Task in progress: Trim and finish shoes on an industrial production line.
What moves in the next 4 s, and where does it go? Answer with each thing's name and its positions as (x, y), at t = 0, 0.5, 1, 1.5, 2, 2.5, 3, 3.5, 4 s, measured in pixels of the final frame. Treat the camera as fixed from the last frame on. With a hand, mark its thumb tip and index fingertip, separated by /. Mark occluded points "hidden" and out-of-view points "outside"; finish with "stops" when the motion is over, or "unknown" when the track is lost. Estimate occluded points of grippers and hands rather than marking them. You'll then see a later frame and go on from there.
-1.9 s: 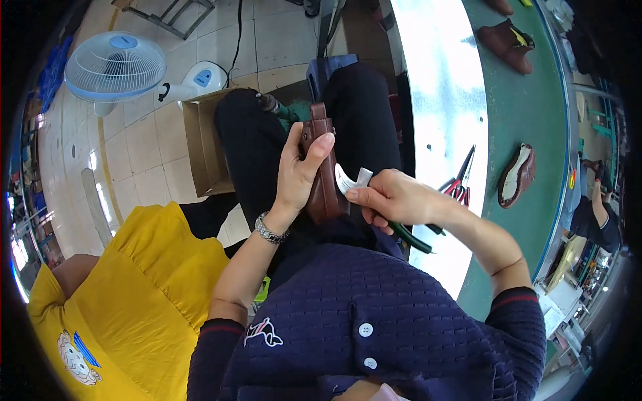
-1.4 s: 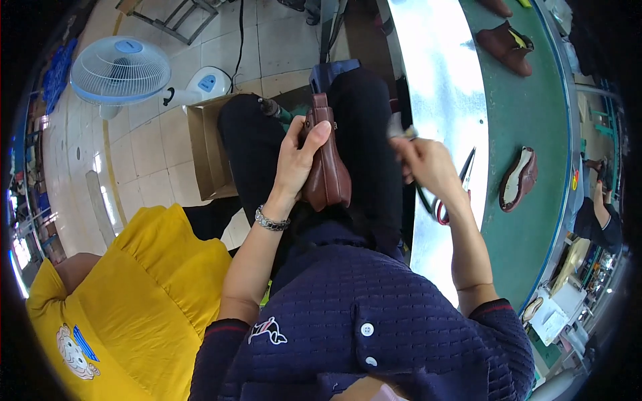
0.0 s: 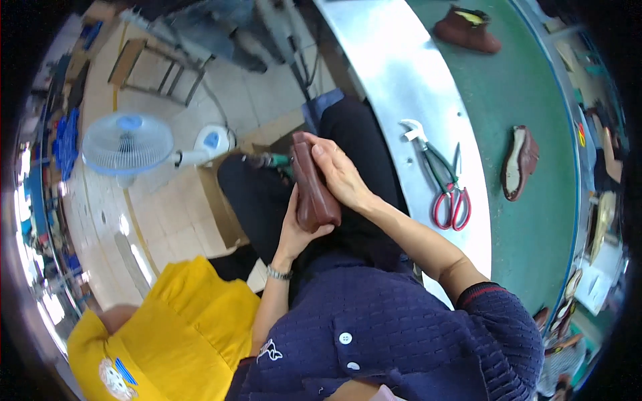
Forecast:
brown leather ankle boot: (314, 187) (380, 117) (515, 100) (511, 113) stops
brown leather ankle boot: (465, 31) (465, 31) (465, 31) (465, 45) (388, 165) (281, 192) (254, 215) (265, 203) (267, 203)
green-handled lasting pliers: (429, 153) (429, 153) (429, 153) (429, 153) (429, 153) (425, 143) (421, 134) (268, 171) (257, 166)
black zip tie: hidden hidden hidden hidden hidden hidden (229, 192) (242, 176) (249, 174)
left hand: (333, 230)/(298, 184) (389, 189)/(380, 135) (337, 193)/(337, 169) (329, 212)/(328, 186) (373, 225)/(353, 122) (304, 250)/(271, 196) (236, 211)/(247, 199) (225, 185)/(228, 167) (226, 161)/(228, 145)
right hand: (316, 148)/(308, 135) (416, 174)/(434, 130) (489, 87)/(505, 78) (456, 33)/(458, 37) (414, 52)/(440, 81) (359, 120)/(364, 99) (425, 152)/(434, 136) (284, 187)/(280, 150) (273, 180)/(256, 149)

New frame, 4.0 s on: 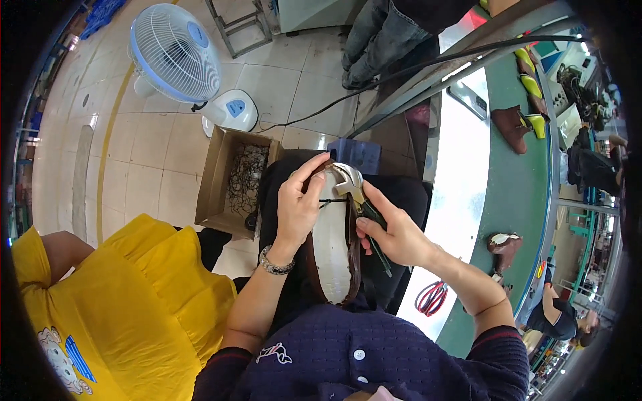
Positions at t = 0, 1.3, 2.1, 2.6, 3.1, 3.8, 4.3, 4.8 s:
brown leather ankle boot: (333, 236) (331, 241) (310, 230) (324, 238) (328, 240) (339, 238) (369, 232) (387, 182)
green-handled lasting pliers: (363, 208) (342, 180) (442, 243) (442, 243) (442, 243) (442, 243) (442, 243) (452, 239)
red-handled scissors: (434, 293) (434, 293) (443, 289) (410, 290) (365, 282) (452, 292) (474, 295) (474, 295)
black zip tie: (333, 200) (323, 196) (281, 186) (315, 197) (321, 204) (207, 185) hidden hidden
left hand: (321, 173)/(327, 157) (316, 181)/(317, 156) (283, 229)/(279, 234) (305, 243)/(288, 254) (317, 235)/(302, 199) (204, 193)/(195, 178) (377, 224)/(384, 189) (401, 143)/(379, 142)
right hand: (361, 224)/(355, 184) (353, 200)/(340, 155) (427, 293)/(442, 291) (419, 316)/(379, 294) (343, 285)/(354, 294) (443, 294)/(453, 294) (441, 246)/(453, 243) (454, 232)/(454, 220)

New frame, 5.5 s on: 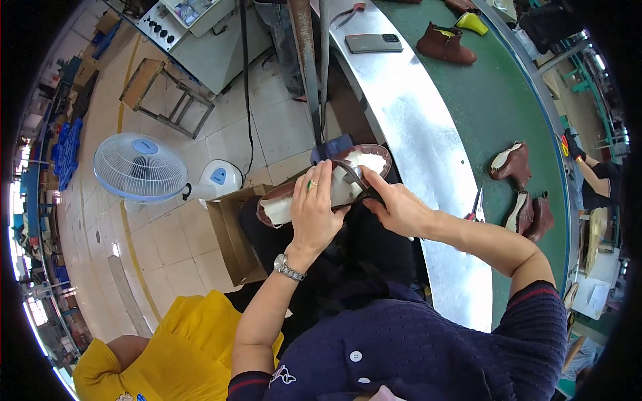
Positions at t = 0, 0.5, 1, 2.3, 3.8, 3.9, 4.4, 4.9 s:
brown leather ankle boot: (326, 184) (319, 184) (320, 180) (309, 189) (313, 178) (311, 177) (315, 174) (301, 239)
green-handled lasting pliers: (365, 187) (345, 164) (390, 186) (353, 148) (312, 165) (305, 175) (319, 195) (336, 218)
left hand: (343, 206)/(327, 162) (340, 200)/(327, 166) (352, 196)/(329, 139) (361, 191)/(342, 170) (313, 204)/(301, 181) (313, 207)/(293, 181) (293, 216)/(267, 180) (315, 256)/(271, 232)
right hand: (367, 206)/(361, 171) (361, 180)/(343, 141) (384, 188)/(375, 167) (364, 172)/(351, 125) (343, 200)/(315, 153) (338, 203)/(309, 157) (311, 207)/(282, 159) (359, 235)/(323, 195)

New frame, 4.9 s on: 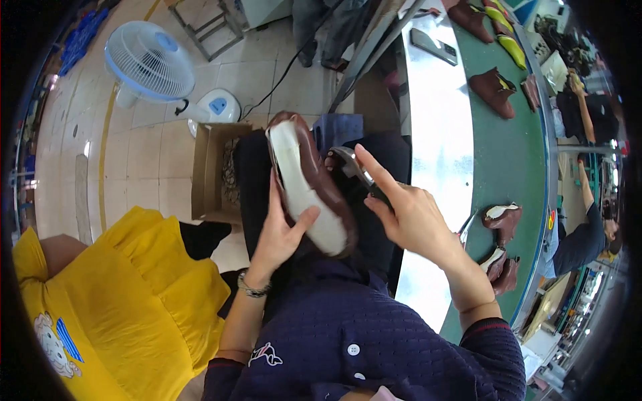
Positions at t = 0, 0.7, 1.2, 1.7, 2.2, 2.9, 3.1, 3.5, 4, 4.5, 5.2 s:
green-handled lasting pliers: (361, 175) (299, 207) (309, 204) (267, 158) (272, 177) (331, 212) (319, 218) (284, 211) (284, 205) (271, 237) (421, 182)
left hand: (317, 208)/(279, 164) (292, 215)/(278, 197) (289, 170)/(287, 148) (289, 177)/(287, 154) (299, 192)/(286, 162) (271, 205)/(304, 188) (286, 202)/(296, 179) (302, 218)/(304, 199) (293, 224)/(303, 203) (310, 242)/(303, 211) (327, 236)/(303, 170)
right hand: (375, 203)/(364, 145) (345, 223)/(299, 194) (340, 219)/(304, 189) (310, 160)/(255, 143) (328, 189)/(277, 163) (354, 221)/(292, 226) (351, 207)/(293, 224) (324, 205)/(266, 196) (329, 219)/(280, 187) (320, 233)/(270, 210) (424, 182)/(399, 176)

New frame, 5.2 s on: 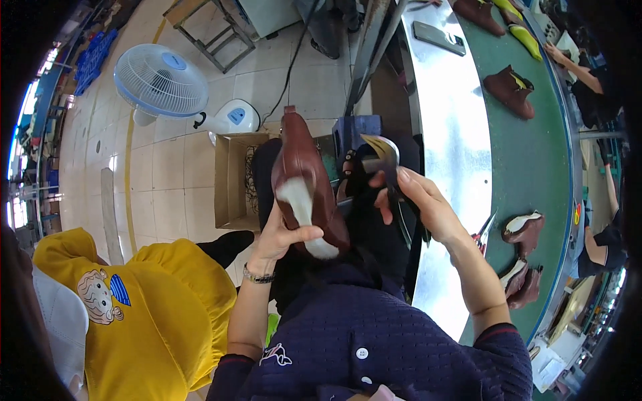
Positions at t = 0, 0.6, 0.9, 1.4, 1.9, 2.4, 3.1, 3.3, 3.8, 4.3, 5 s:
brown leather ankle boot: (306, 192) (331, 222) (341, 235) (337, 212) (338, 204) (505, 181) (517, 189) stops
brown leather ankle boot: (510, 91) (510, 91) (510, 91) (510, 91) (510, 91) (510, 91) (510, 91) (510, 91) (501, 110) (518, 156) (258, 170)
green-handled lasting pliers: (393, 182) (375, 256) (382, 261) (407, 213) (440, 149) stops
left hand: (320, 232)/(300, 178) (321, 214)/(330, 182) (344, 213)/(339, 196) (345, 191)/(335, 180) (328, 155)/(361, 156) (348, 158)/(360, 147) (439, 220)/(449, 195) (436, 182)/(443, 156) (365, 194)/(357, 169) (374, 201)/(369, 164) (287, 219)/(242, 162)
right hand: (392, 183)/(375, 179) (366, 248)/(366, 265) (365, 254)/(378, 276) (393, 200)/(401, 212) (387, 270)/(400, 207) (509, 200)/(521, 199) (451, 228)/(463, 217) (444, 195)/(457, 176) (492, 91)/(499, 94) (558, 145)/(555, 144) (282, 246)/(269, 174)

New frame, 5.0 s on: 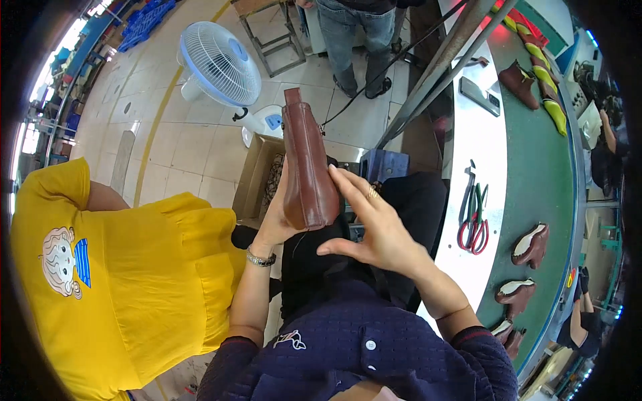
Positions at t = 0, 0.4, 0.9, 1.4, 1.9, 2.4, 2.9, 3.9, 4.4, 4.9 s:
brown leather ankle boot: (307, 168) (319, 175) (315, 214) (345, 211) (355, 210) (356, 212) (356, 209) (353, 206) stops
green-handled lasting pliers: (470, 195) (470, 195) (470, 195) (450, 209) (375, 176) (379, 177) (371, 125) (453, 180) (463, 182) (463, 182)
red-handled scissors: (475, 225) (475, 225) (475, 225) (475, 225) (475, 225) (475, 225) (475, 225) (475, 225) (469, 225) (395, 245)
left hand: (324, 226)/(290, 156) (320, 220)/(301, 166) (294, 201)/(312, 197) (347, 195)/(339, 183) (343, 154)/(346, 145) (343, 153)/(348, 144) (343, 152)/(344, 143) (332, 185)/(324, 157) (321, 178)/(323, 172) (329, 179)/(332, 170)
right hand: (322, 251)/(334, 169) (353, 231)/(363, 180) (469, 201)/(486, 193) (450, 210)/(441, 187) (376, 180)/(376, 161) (382, 190)/(376, 156) (375, 164)/(365, 120) (442, 196)/(460, 176) (458, 244)/(472, 236) (427, 275)/(382, 263)

